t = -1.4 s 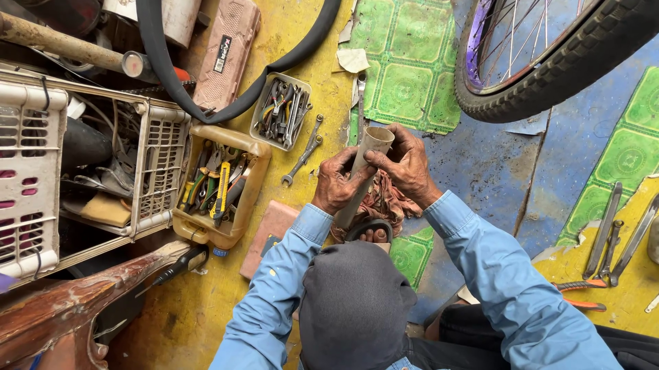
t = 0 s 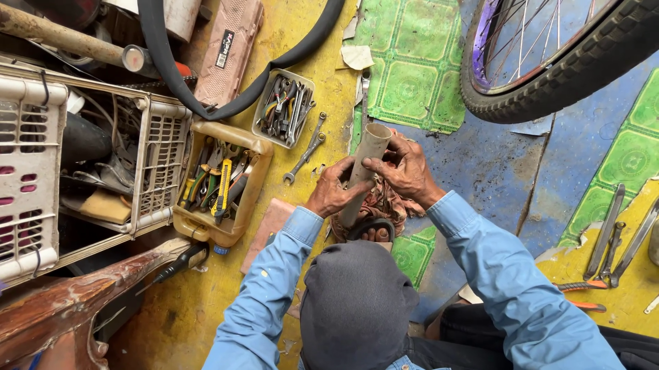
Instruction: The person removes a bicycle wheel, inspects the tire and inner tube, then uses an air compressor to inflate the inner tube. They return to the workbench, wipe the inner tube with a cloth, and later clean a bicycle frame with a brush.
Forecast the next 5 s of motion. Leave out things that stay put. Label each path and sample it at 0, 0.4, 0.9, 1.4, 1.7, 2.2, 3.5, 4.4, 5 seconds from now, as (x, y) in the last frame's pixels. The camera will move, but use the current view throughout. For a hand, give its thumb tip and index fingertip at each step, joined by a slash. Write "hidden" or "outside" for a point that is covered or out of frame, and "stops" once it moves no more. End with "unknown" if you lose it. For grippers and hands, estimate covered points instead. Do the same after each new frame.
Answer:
white plastic pipe: (364, 175) (360, 177) (354, 182) (337, 142) (343, 132) (358, 162) (293, 175) stops
long steel wrench: (364, 103) (364, 103) (364, 103) (364, 103) (364, 103) (364, 103) (364, 103) (362, 104) (319, 133)
small dark socket: hidden hidden hidden hidden hidden hidden hidden (418, 177) (482, 140)
left hand: (371, 186)/(366, 159) (371, 182)/(361, 162) (370, 190)/(360, 166) (310, 141)/(304, 131) (358, 155)/(355, 145) (370, 179)/(356, 157) (371, 134)/(356, 126) (371, 125)/(357, 120) (325, 155)/(313, 151)
right hand: (366, 163)/(368, 136) (373, 154)/(378, 135) (386, 144)/(386, 131) (381, 162)/(378, 150) (352, 180)/(355, 163) (361, 184)/(354, 168) (362, 200)/(363, 190) (409, 184)/(415, 181) (548, 91)/(550, 94)

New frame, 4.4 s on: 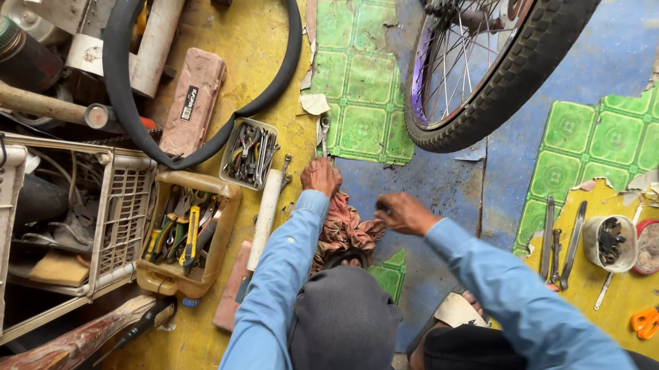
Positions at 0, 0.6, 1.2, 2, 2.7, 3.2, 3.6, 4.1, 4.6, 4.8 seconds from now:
bicycle wheel with purple rim: (489, 39) (489, 39) (489, 39) (472, 14) (472, 11) (476, 15) (474, 15) (489, 23) (493, 23) (495, 19)
long steel wrench: (324, 144) (286, 172) (284, 162) hidden hidden (289, 167) stops
small dark socket: (383, 207) (435, 167) (492, 124) (462, 92) (462, 30) (444, 39) (451, 32) hidden hidden hidden
left hand: (334, 162)/(321, 158) (294, 194)/(282, 191) (295, 170)/(283, 159) (472, 46)/(439, 32) (464, 80)/(442, 54) (469, 89)/(447, 59) (469, 85)/(444, 57) (494, 84)/(466, 62) (511, 83)/(478, 57) (512, 91)/(485, 69)
right hand: (376, 214)/(381, 211) (480, 123)/(482, 125) (483, 133)/(488, 127) (456, 105)/(464, 106) (454, 33)/(464, 17) (450, 21)/(439, 33) (449, 27)/(447, 25) outside outside outside

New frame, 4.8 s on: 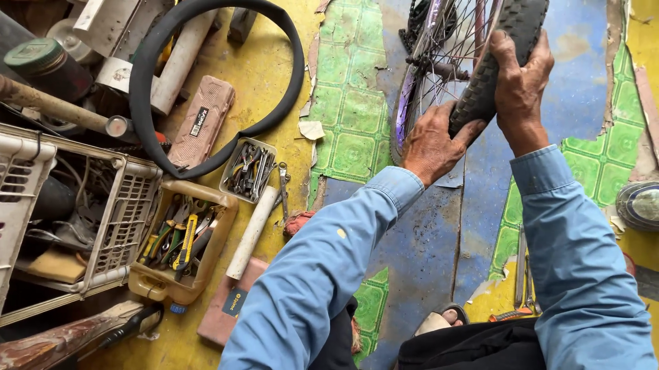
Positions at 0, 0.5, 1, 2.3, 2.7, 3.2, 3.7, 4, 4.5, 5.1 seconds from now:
bicycle wheel with purple rim: (465, 67) (463, 71) (462, 72) (454, 73) (442, 66) (438, 76) (438, 77) (435, 72) (445, 66) (456, 74)
left hand: (480, 125)/(458, 106) (471, 128)/(451, 105) (468, 130)/(448, 107) (447, 143)/(433, 109) (441, 136)/(425, 97) (443, 131)/(422, 81) (448, 133)/(422, 81) (444, 135)/(414, 84) (443, 142)/(418, 93) (451, 145)/(423, 78)
right hand: (501, 36)/(510, 31) (492, 45)/(500, 36) (487, 49)/(496, 36) (479, 49)/(492, 32) (463, 31)/(472, 24) (553, 111)/(545, 125) (516, 221)/(530, 207) (499, 194)/(541, 178) (472, 178)/(474, 175) (512, 112)/(520, 110)

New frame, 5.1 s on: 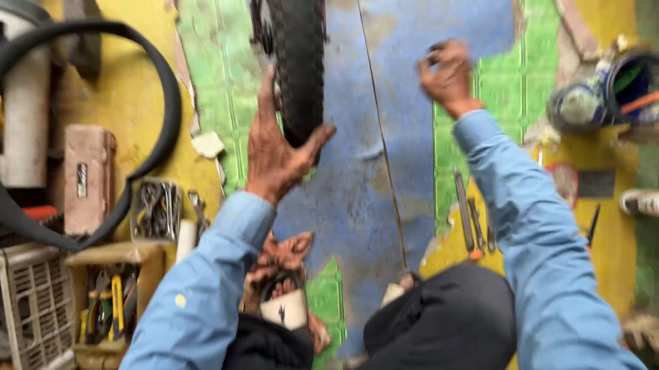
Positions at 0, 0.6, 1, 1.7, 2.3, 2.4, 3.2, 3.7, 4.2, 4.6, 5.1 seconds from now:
black rubber inner tube: (80, 134) (80, 134) (80, 134) (86, 127) (59, 120) (51, 117) (107, 235) (152, 231) (192, 205) (189, 209) (256, 197)
bicycle wheel with purple rim: (297, 51) (222, 88) (221, 90) (238, 93) stops
left hand: (332, 128)/(268, 66) (332, 85)/(296, 49) (320, 67)/(305, 50) (136, 206)/(120, 190) (107, 168)/(100, 162) (96, 158)/(89, 154) outside (48, 150)/(89, 150) (145, 194)/(131, 189) (84, 188)/(107, 205) (148, 148)/(180, 167)
right hand: (412, 53)/(419, 49) (389, 32)/(394, 12) (291, 73)/(288, 37) (350, 82)/(359, 29) (348, 87)/(363, 11) (346, 90)/(361, 9) (261, 166)/(233, 92) (259, 145)/(259, 127) (271, 98)/(274, 107) (269, 118)/(275, 124) (292, 138)/(309, 133)

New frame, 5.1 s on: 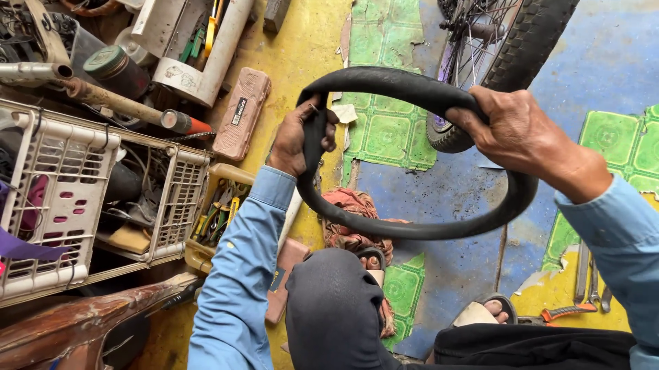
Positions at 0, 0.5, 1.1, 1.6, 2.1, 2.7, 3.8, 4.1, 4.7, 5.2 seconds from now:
black rubber inner tube: (415, 152) (417, 152) (411, 151) (427, 148) (425, 161) (417, 194) (407, 201) (406, 202) (399, 202) (399, 204)
left hand: (312, 94)/(329, 119) (324, 101)/(340, 127) (325, 101)/(330, 114) (328, 165)/(306, 152) (346, 189)/(344, 192) (359, 183)/(358, 193) (374, 183)/(375, 192) (373, 185)/(375, 189) (377, 192)/(377, 187) (378, 193)/(377, 190)
right hand: (452, 116)/(466, 117) (454, 104)/(470, 117) (443, 118)/(447, 113) (473, 96)/(485, 91) (442, 125)/(454, 125) (410, 176)/(425, 171) (388, 195)/(397, 196) (389, 193)/(396, 178) (386, 199)/(396, 198) (386, 199)/(393, 204)

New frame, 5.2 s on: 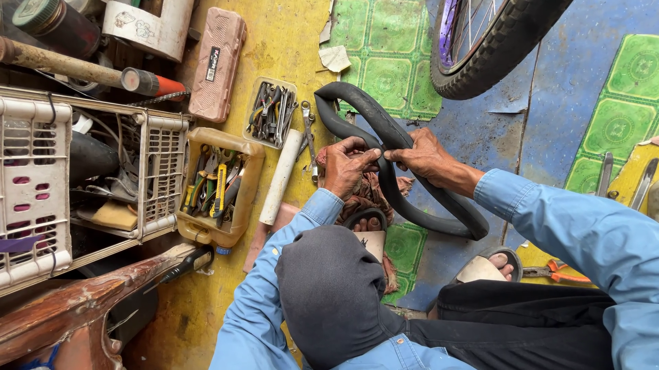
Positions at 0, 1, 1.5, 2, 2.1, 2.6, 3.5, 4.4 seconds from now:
black rubber inner tube: (399, 161) (403, 163) (402, 163) (419, 141) (426, 119) (432, 91) hidden hidden
left hand: (377, 151)/(375, 147) (378, 153)/(376, 150) (377, 154)/(376, 149) (366, 149)/(362, 146) (361, 144)/(357, 144) (328, 123)/(319, 126) (152, 190)/(127, 160) unknown
right hand: (385, 156)/(393, 161) (387, 153)/(397, 159) (389, 154)/(398, 158) (394, 121)/(402, 103) (409, 97)/(414, 79) outside/(530, 13) unknown

